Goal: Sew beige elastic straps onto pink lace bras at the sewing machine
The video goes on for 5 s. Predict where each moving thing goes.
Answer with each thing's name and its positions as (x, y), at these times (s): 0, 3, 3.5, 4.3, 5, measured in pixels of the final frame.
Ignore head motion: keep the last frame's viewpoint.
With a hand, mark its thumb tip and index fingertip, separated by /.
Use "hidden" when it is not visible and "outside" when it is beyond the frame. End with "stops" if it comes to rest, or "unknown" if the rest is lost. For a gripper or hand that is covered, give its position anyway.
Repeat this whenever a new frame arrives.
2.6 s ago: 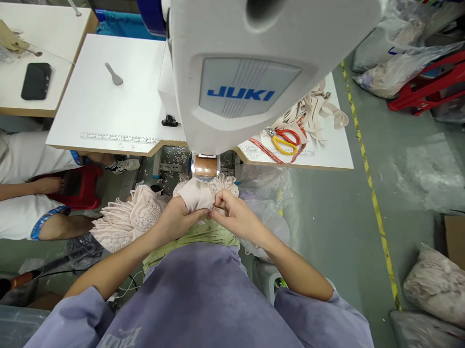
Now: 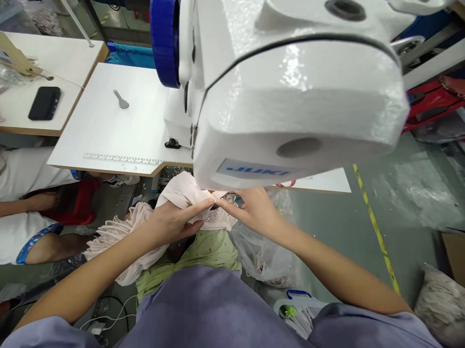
pink lace bra: (193, 196) (196, 203) (213, 226) (211, 224) (210, 218)
left hand: (197, 218)/(210, 200) (208, 221)/(198, 191) (232, 260)/(229, 231) (207, 229)/(205, 244) (202, 222)/(193, 235)
right hand: (218, 198)/(214, 193) (229, 176)/(225, 165) (230, 218)/(224, 213) (214, 227)/(210, 218) (216, 226)/(209, 224)

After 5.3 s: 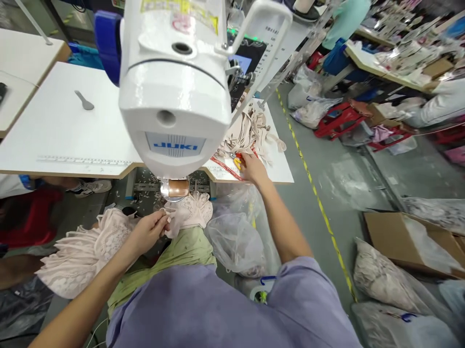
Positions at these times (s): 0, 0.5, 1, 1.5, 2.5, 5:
pink lace bra: (182, 215) (173, 217) (173, 218) (171, 217) (171, 219) (157, 197)
red and yellow scissors: (239, 161) (211, 241) (195, 240) (189, 242) (245, 161) (245, 161)
left hand: (169, 215)/(165, 228) (164, 215)/(164, 226) (166, 224)/(167, 232) (165, 218)/(165, 231) (168, 220)/(171, 232) (171, 216)/(171, 191)
right hand: (243, 163)/(240, 154) (218, 241)/(215, 227) (199, 243)/(195, 231) (194, 251)/(189, 233) (202, 211)/(200, 196) unknown

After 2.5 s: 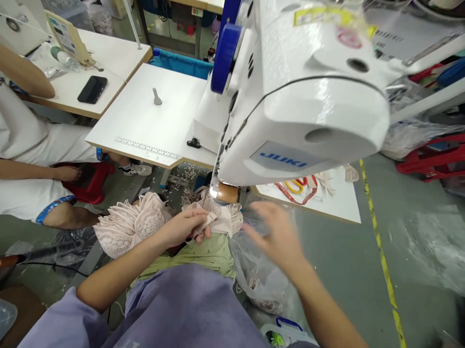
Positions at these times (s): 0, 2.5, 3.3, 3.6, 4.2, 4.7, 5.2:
pink lace bra: (214, 217) (206, 192) (211, 196) (214, 197) (227, 222) (237, 227) (228, 233)
left hand: (213, 217)/(212, 229) (215, 213)/(222, 190) (221, 217)/(229, 192) (222, 219)/(231, 192) (238, 269)/(235, 226) (221, 244)/(235, 227) (222, 243)/(216, 251)

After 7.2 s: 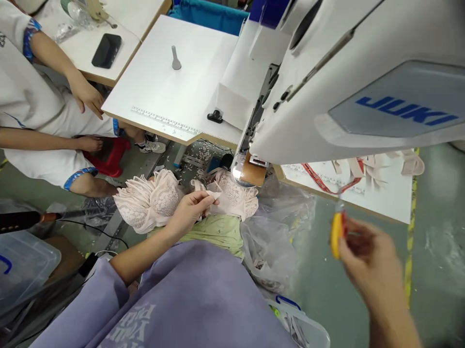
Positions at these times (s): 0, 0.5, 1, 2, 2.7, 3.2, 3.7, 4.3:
red and yellow scissors: (339, 227) (238, 230) (237, 228) (239, 226) (315, 152) (312, 166) stops
black thread snips on red ribbon: (331, 190) (331, 190) (331, 190) (331, 190) (331, 190) (386, 179) (315, 197) (247, 215)
left hand: (214, 197)/(217, 204) (221, 204)/(222, 206) (221, 206)/(222, 206) (213, 202)/(213, 204) (212, 201)/(207, 203) (210, 193)/(207, 195) (204, 184)/(204, 184) (208, 185)/(210, 183)
right hand: (325, 231)/(332, 216) (235, 244)/(237, 213) (232, 233)/(233, 208) (235, 227)/(236, 208) (330, 154)/(334, 144) (371, 140)/(363, 148) unknown

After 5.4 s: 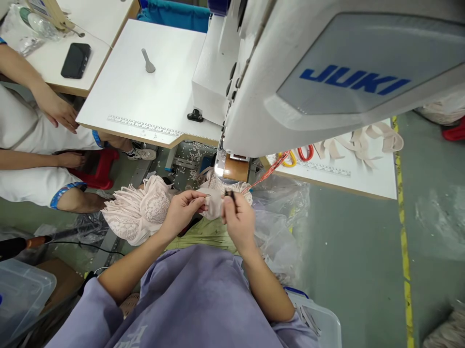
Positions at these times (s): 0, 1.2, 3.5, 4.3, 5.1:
pink lace bra: (214, 200) (225, 214) (209, 173) (218, 176) (235, 207)
black thread snips on red ribbon: (231, 198) hidden hidden (273, 181) (273, 181)
left hand: (208, 197)/(207, 198) (213, 210)/(212, 204) (219, 194)/(217, 160) (228, 199)/(230, 164) (245, 254)/(248, 214)
right hand: (227, 198)/(221, 203) (236, 208)/(237, 212) (262, 151)/(256, 151) (253, 179)/(252, 176) (252, 204)/(244, 208)

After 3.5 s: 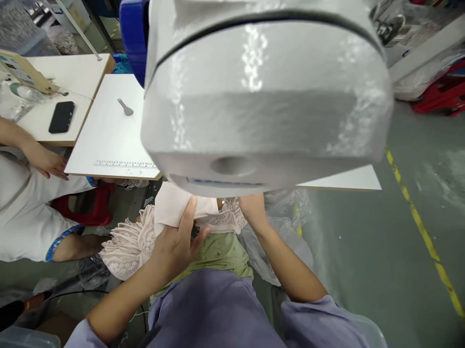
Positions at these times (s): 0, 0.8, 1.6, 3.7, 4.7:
pink lace bra: (190, 208) (199, 210) (221, 238) (240, 224) (161, 281)
left hand: (204, 227)/(194, 198) (213, 231)/(205, 201) (241, 286)/(233, 245) (190, 232)/(191, 218) (159, 290)/(159, 310)
right hand: (236, 177)/(232, 176) (232, 207)/(232, 203) (235, 233)/(230, 237) (300, 227)/(309, 223) (182, 289)/(181, 265)

